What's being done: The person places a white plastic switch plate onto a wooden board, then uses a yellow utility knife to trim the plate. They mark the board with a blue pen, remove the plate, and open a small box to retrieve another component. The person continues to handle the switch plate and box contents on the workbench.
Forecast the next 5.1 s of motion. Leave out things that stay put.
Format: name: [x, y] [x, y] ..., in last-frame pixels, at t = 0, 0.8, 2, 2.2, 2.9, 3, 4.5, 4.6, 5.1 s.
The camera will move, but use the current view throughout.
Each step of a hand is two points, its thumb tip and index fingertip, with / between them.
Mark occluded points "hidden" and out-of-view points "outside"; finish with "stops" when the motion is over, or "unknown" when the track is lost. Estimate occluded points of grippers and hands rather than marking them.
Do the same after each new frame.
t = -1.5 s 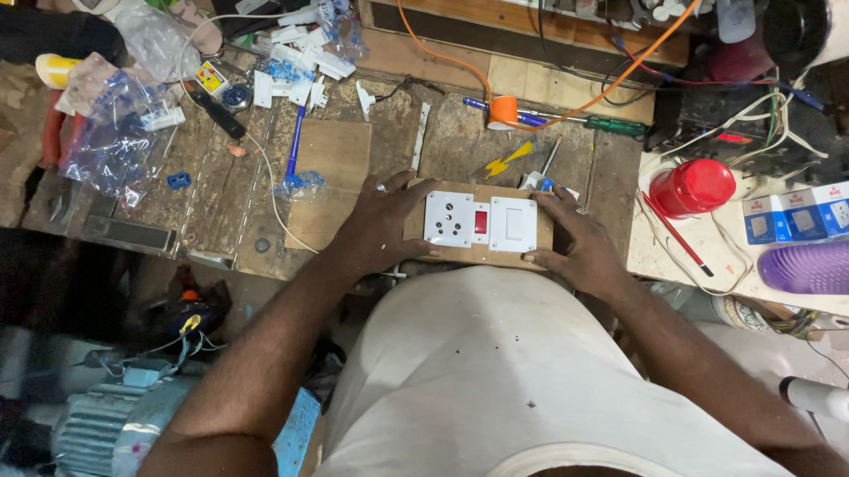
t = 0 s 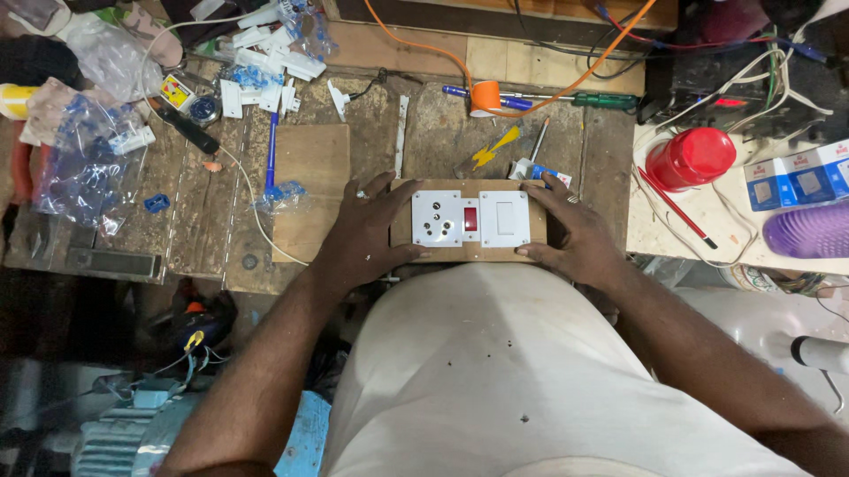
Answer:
white plastic switch plate: [504, 219] [506, 220] [481, 222] [455, 257] [464, 316] [464, 312] [475, 311] [473, 311] [473, 318]
yellow utility knife blade: [495, 147] [495, 147] [495, 147] [495, 147] [485, 153] [499, 139] [558, 273] [557, 274] [568, 282]
left hand: [421, 258]/[419, 180] [418, 260]/[412, 187] [486, 275]/[476, 227] [444, 255]/[446, 228] [465, 324]/[480, 282] [473, 335]/[490, 276] [475, 368]/[493, 265] [475, 369]/[492, 262] [479, 376]/[491, 271]
right hand: [521, 256]/[526, 188] [522, 257]/[523, 191] [494, 284]/[502, 206] [506, 175]/[496, 155] [506, 157]/[496, 145] [512, 153]/[502, 135] [536, 315]/[512, 291] [532, 314]/[512, 293] [525, 311]/[514, 301]

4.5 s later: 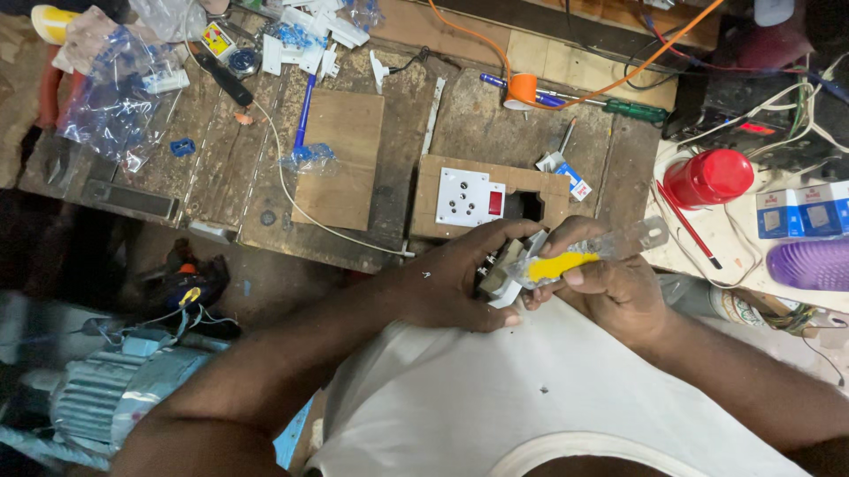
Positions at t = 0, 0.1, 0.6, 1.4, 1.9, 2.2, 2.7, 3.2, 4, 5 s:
yellow utility knife blade: [588, 253] [586, 254] [591, 263] [587, 264] [593, 278] [571, 312] [592, 276] [606, 287] [597, 280] [599, 285]
left hand: [510, 322]/[534, 230] [509, 324]/[535, 225] [512, 330]/[539, 230] [510, 338]/[531, 228] [506, 340]/[527, 228] [509, 329]/[521, 221] [509, 340]/[524, 226] [516, 330]/[538, 215] [507, 333]/[530, 221] [508, 329]/[533, 220]
right hand: [574, 279]/[551, 256] [570, 279]/[551, 258] [561, 276]/[551, 267] [568, 271]/[552, 261] [555, 290]/[544, 280] [529, 327]/[521, 319] [565, 287]/[542, 272] [555, 298]/[554, 280] [562, 290]/[556, 274] [562, 296]/[558, 277]

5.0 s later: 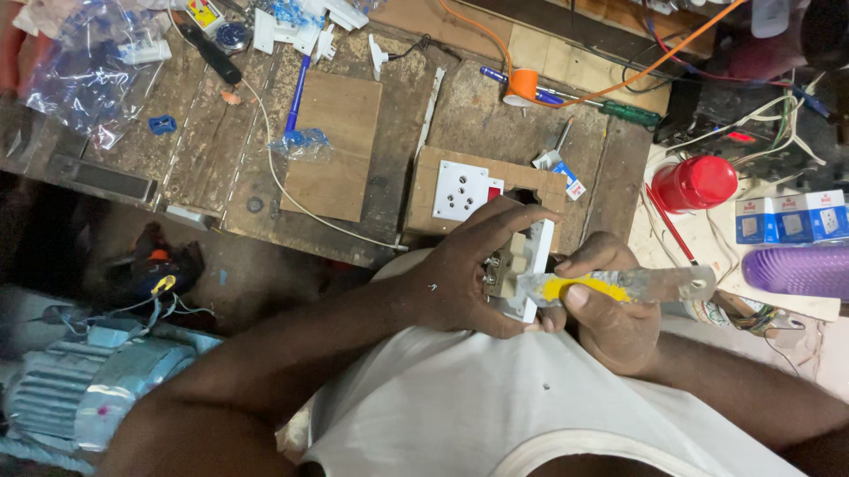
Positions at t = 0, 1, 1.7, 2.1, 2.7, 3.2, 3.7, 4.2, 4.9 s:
white plastic switch plate: [528, 270] [528, 277] [528, 274] [525, 279] [529, 269] [525, 269] [495, 252] [506, 239] [515, 266]
yellow utility knife blade: [616, 286] [620, 294] [619, 295] [610, 294] [617, 283] [602, 290] [622, 149] [528, 141] [528, 141]
left hand: [521, 329]/[552, 217] [525, 339]/[554, 225] [523, 331]/[549, 218] [518, 340]/[547, 228] [523, 328]/[552, 215] [520, 329]/[547, 214] [507, 317]/[512, 204] [528, 320]/[531, 214] [529, 363]/[539, 227]
right hand: [578, 296]/[572, 277] [567, 301]/[566, 285] [565, 299]/[566, 280] [553, 301]/[551, 289] [578, 289]/[572, 270] [554, 302]/[552, 286] [603, 166]/[628, 166] [531, 301]/[555, 174] [542, 337]/[565, 190]

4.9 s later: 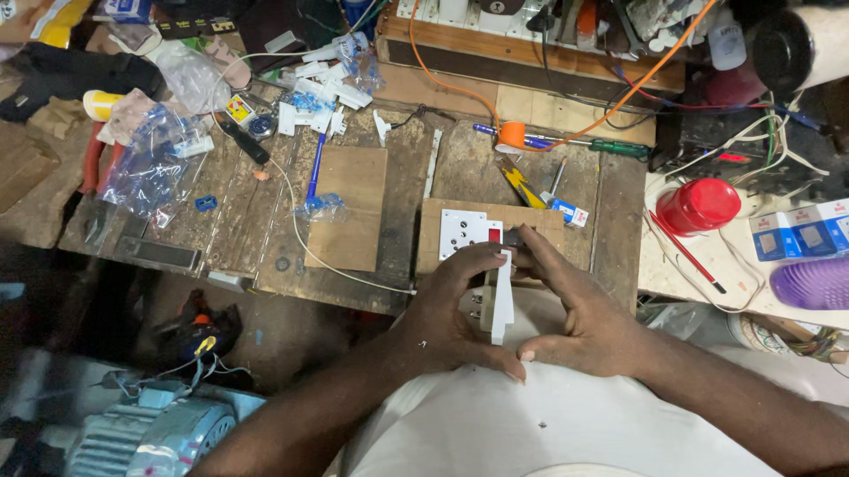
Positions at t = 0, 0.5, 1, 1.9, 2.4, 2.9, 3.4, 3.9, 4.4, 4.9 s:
white plastic switch plate: [500, 297] [496, 302] [493, 300] [545, 232] [521, 241] stops
left hand: [512, 382]/[502, 259] [511, 386]/[498, 272] [512, 390]/[498, 273] [489, 285]/[461, 204] [449, 264]/[450, 217] [444, 261]/[448, 208] [444, 252]/[447, 195] [452, 247]/[450, 191] stops
right hand: [523, 358]/[530, 226] [516, 367]/[522, 241] [516, 372]/[520, 248] [537, 270]/[543, 186] [515, 272]/[517, 210] [549, 270]/[553, 203] [551, 264]/[554, 199] [554, 262]/[558, 198] stops

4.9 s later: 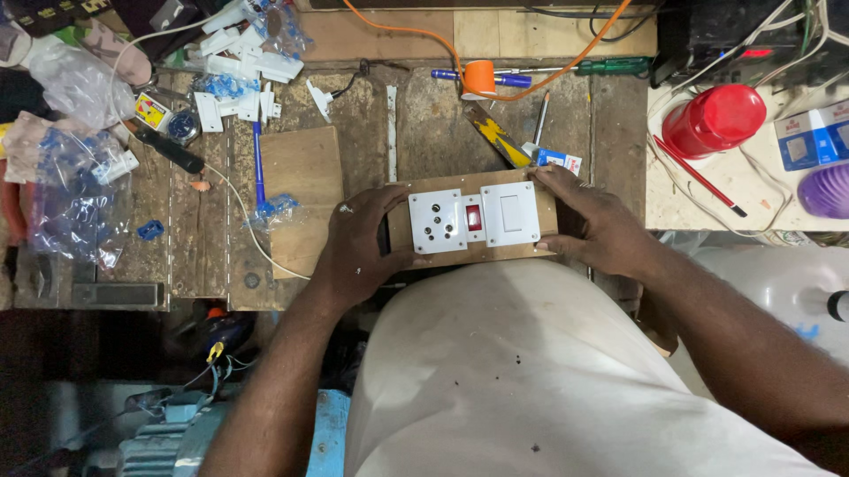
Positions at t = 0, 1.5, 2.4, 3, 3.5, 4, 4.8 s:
thin dark grey pencil: [541, 118] [541, 118] [541, 131] [476, 173] [454, 183] stops
red pencil: [699, 176] [699, 176] [699, 176] [699, 176] [699, 176] [687, 162] [679, 186]
left hand: [423, 262]/[400, 189] [409, 272]/[394, 194] [322, 292]/[271, 234] [375, 269]/[319, 196] [413, 279]/[373, 205] [379, 265]/[327, 199] [370, 304]/[309, 227]
right hand: [544, 249]/[542, 169] [539, 257]/[537, 174] [558, 137]/[547, 125] [511, 202]/[506, 190] [493, 203]/[478, 192] [713, 190]/[713, 162] [706, 256]/[713, 227]

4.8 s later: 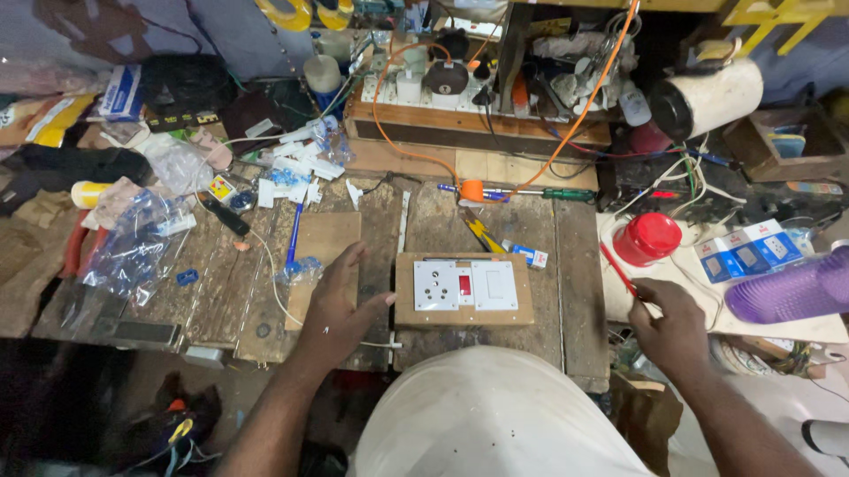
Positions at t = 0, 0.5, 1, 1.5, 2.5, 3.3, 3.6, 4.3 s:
red pencil: [622, 276] [453, 323] [446, 322] [454, 316] [433, 291] [384, 311] stops
left hand: [392, 297]/[359, 240] [424, 316]/[396, 251] [444, 335]/[439, 260] [452, 323]/[453, 241] [441, 317]/[439, 240] [407, 326]/[399, 278] [334, 265]/[332, 245] [265, 235]/[264, 235]
right hand: [634, 302]/[634, 281] [487, 336]/[477, 318] [477, 330]/[472, 306] [474, 323]/[472, 243] [471, 312]/[463, 237] [467, 318]/[454, 246] [463, 321]/[449, 248] [495, 289]/[494, 229]

